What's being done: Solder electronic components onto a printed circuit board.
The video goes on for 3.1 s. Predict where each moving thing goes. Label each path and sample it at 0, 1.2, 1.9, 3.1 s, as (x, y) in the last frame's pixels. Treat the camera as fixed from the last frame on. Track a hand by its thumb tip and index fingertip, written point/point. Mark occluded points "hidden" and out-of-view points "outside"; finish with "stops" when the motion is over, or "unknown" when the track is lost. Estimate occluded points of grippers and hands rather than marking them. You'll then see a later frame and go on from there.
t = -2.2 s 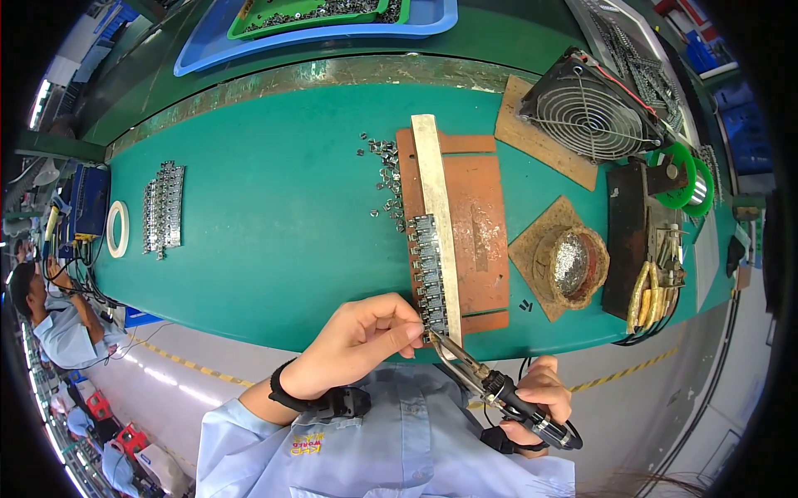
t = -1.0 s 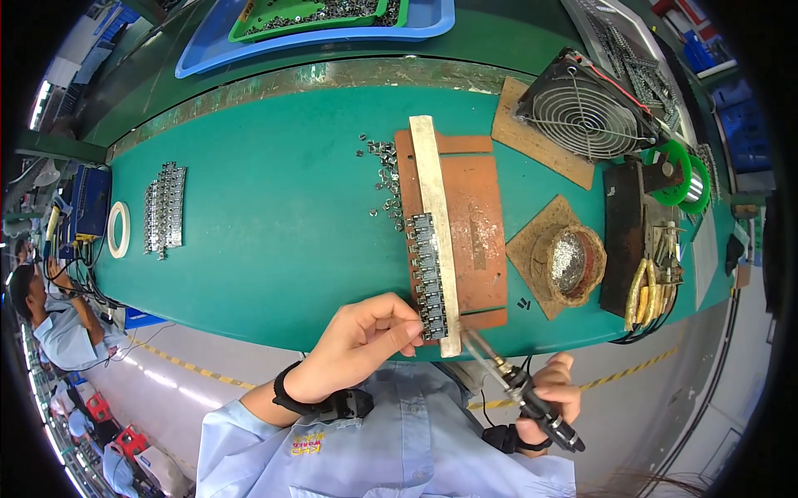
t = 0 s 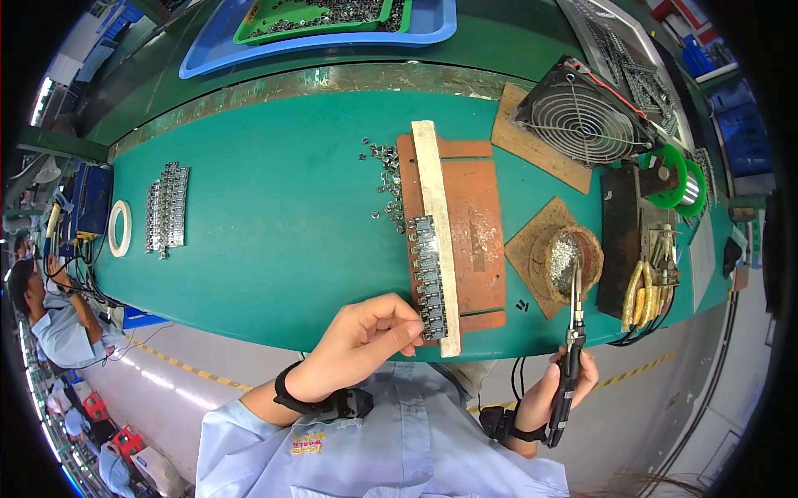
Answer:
black soldering iron: (572, 355) (511, 318) (503, 307) (504, 307)
left hand: (414, 328)/(417, 332) (441, 341)/(439, 329) (445, 325)/(434, 309) (421, 336)/(411, 319)
right hand: (553, 363)/(580, 355) (470, 346)/(494, 337) (474, 336)/(494, 328) (475, 321)/(490, 315)

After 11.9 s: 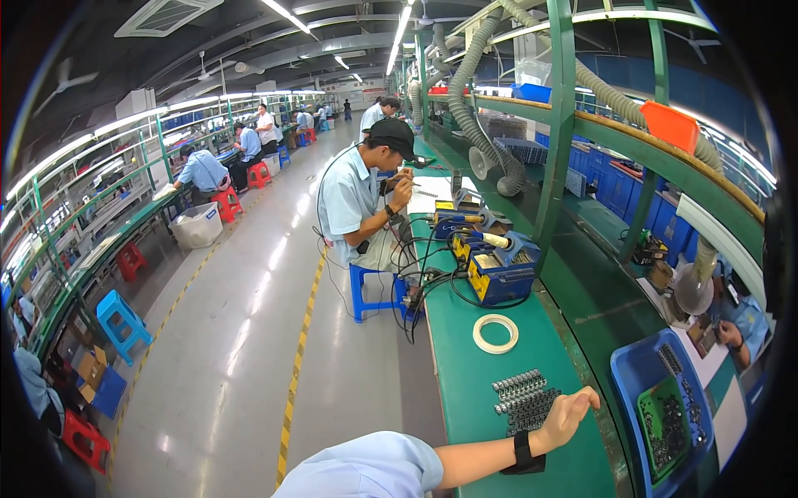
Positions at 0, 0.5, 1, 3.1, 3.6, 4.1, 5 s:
left hand: (583, 392)/(592, 406) (584, 395)/(591, 409) (584, 390)/(593, 399) (599, 393)/(591, 355) (581, 394)/(579, 356) unknown

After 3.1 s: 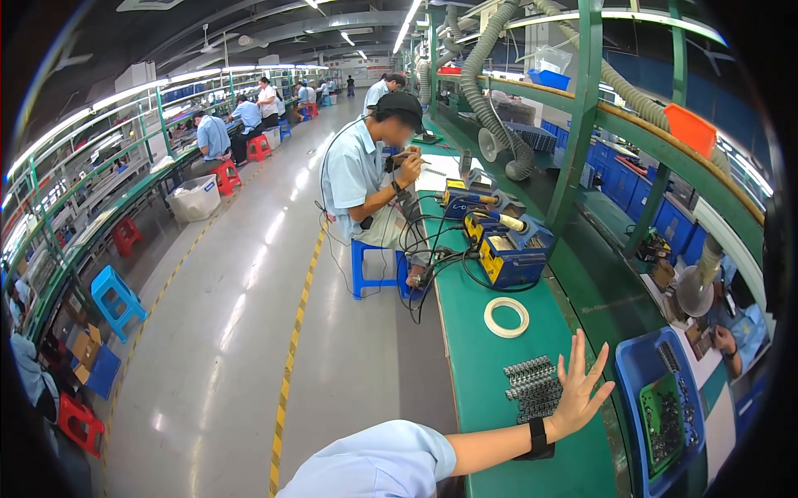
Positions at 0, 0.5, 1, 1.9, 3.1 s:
left hand: (611, 382)/(606, 344) (591, 383)/(592, 344) unknown

